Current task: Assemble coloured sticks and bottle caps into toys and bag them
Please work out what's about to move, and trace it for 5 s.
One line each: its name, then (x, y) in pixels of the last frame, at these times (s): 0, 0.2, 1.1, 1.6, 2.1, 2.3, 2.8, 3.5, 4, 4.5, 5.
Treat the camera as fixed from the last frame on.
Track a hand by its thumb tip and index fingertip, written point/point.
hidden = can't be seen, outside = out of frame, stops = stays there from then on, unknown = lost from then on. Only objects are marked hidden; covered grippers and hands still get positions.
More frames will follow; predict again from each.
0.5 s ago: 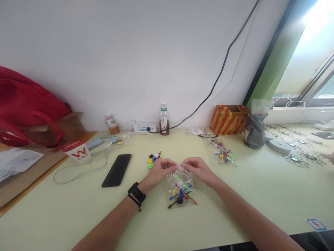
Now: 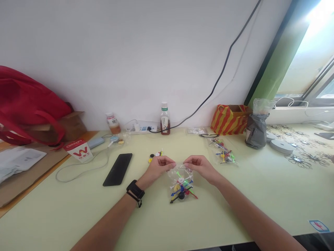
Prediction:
clear bag of colourful toys: (182, 184) (181, 180) (181, 177) (180, 177) (180, 175) (179, 174) (179, 174) (180, 182) (179, 186) (180, 181) (185, 163)
left hand: (177, 165)/(176, 165) (174, 164)/(174, 161) (175, 162)/(175, 161) (175, 164)/(175, 160) (175, 164)/(175, 162) (176, 164)/(175, 158) (175, 164)/(175, 162) (179, 170)/(180, 170) (179, 171)/(178, 176) (177, 166)/(177, 170) (166, 154)/(164, 156)
right hand: (184, 166)/(184, 166) (186, 163)/(184, 161) (186, 161)/(185, 160) (186, 162)/(184, 160) (186, 161)/(183, 160) (185, 161)/(181, 159) (185, 163)/(181, 161) (181, 169)/(180, 170) (180, 172)/(184, 177) (187, 167)/(189, 172) (193, 154)/(193, 157)

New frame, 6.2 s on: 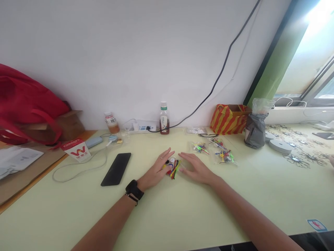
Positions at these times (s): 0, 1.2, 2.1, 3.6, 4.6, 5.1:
blue bottle cap: hidden (174, 165) (174, 164) (174, 164) (168, 160) (166, 165)
black arrow stick: (175, 173) (186, 165) stops
left hand: (170, 167)/(174, 153) (174, 172)/(173, 169) (164, 163)/(163, 161) (170, 170)/(173, 172) (170, 161)/(173, 158) (173, 165)/(168, 169)
right hand: (182, 170)/(179, 156) (186, 161)/(185, 160) (192, 158)/(191, 156) (184, 169)/(181, 169) stops

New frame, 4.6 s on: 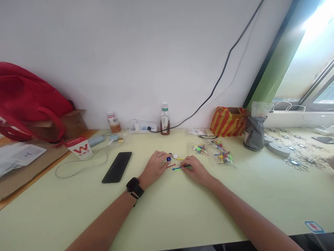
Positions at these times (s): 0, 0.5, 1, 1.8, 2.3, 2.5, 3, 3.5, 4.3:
blue arrow stick: (180, 168) (181, 167) (183, 166) (187, 166) (188, 165) (188, 165) (189, 165) (190, 164) (199, 161)
red arrow stick: (171, 166) (171, 167) (172, 168) (176, 165) (176, 167) stops
green arrow stick: (180, 170) (180, 170) (180, 170) (182, 164) stops
left hand: (170, 161)/(173, 158) (173, 164)/(168, 168) (163, 168)/(164, 168) (171, 167)/(174, 168) (172, 169)/(173, 170) stops
right hand: (183, 168)/(181, 169) (183, 167)/(182, 168) (195, 155)/(195, 157) (186, 169)/(182, 164) (187, 169)/(185, 166) (187, 169)/(186, 167) (188, 166)/(187, 168) (188, 166)/(185, 166) (199, 164)/(197, 168)

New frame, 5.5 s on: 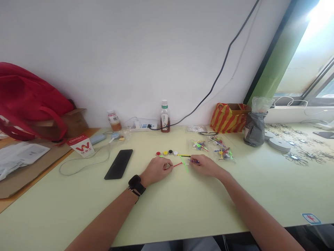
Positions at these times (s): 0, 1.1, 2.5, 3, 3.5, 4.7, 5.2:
right hand: (192, 164)/(194, 167) (190, 166)/(191, 166) (193, 162)/(192, 164) (191, 161)/(190, 163) (192, 160)/(190, 163) (190, 162)/(187, 162) (189, 163)/(185, 162)

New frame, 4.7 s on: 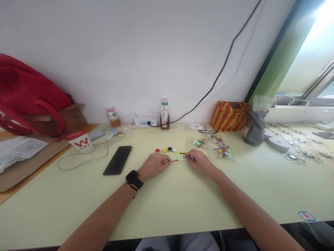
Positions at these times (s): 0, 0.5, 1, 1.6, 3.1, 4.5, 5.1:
blue arrow stick: (190, 158) (188, 159) (182, 163) (182, 163) (183, 153) (180, 160) (180, 160)
blue bottle cap: hidden hidden hidden hidden (165, 151) (178, 162) (178, 162)
left hand: (170, 162)/(170, 164) (171, 162)/(171, 164) (174, 166)/(175, 166) (176, 165)/(176, 162) (170, 151)/(170, 144) (180, 164)/(181, 160) (181, 168)/(183, 160)
right hand: (189, 159)/(186, 159) (188, 161)/(184, 160) (183, 166)/(179, 166) (181, 166)/(178, 163) (184, 153)/(181, 156) (182, 156)/(181, 155) (182, 155)/(182, 153)

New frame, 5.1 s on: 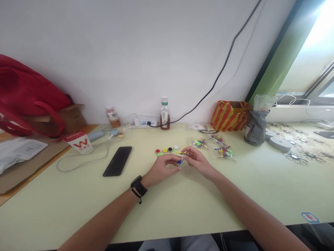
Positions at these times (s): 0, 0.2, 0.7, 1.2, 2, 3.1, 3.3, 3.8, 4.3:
blue arrow stick: (181, 161) (182, 162) (182, 163) (177, 154) (151, 144) (183, 172) (187, 169) hidden hidden
blue bottle cap: (179, 163) (181, 164) (181, 160) (176, 154) (154, 146) (181, 168) (185, 167) hidden hidden
left hand: (182, 169)/(184, 161) (183, 172)/(186, 163) (181, 164)/(181, 156) (178, 158)/(176, 153) (153, 138)/(155, 141) (181, 164)/(184, 166) (180, 163)/(182, 161) (161, 147)/(162, 146) (160, 151)/(160, 148)
right hand: (183, 156)/(183, 154) (184, 156)/(183, 153) (186, 153)/(184, 144) (188, 152)/(195, 169) (187, 150)/(192, 163) (180, 164)/(185, 169) (183, 160)/(188, 165) (204, 152)/(204, 151) (208, 152)/(209, 150)

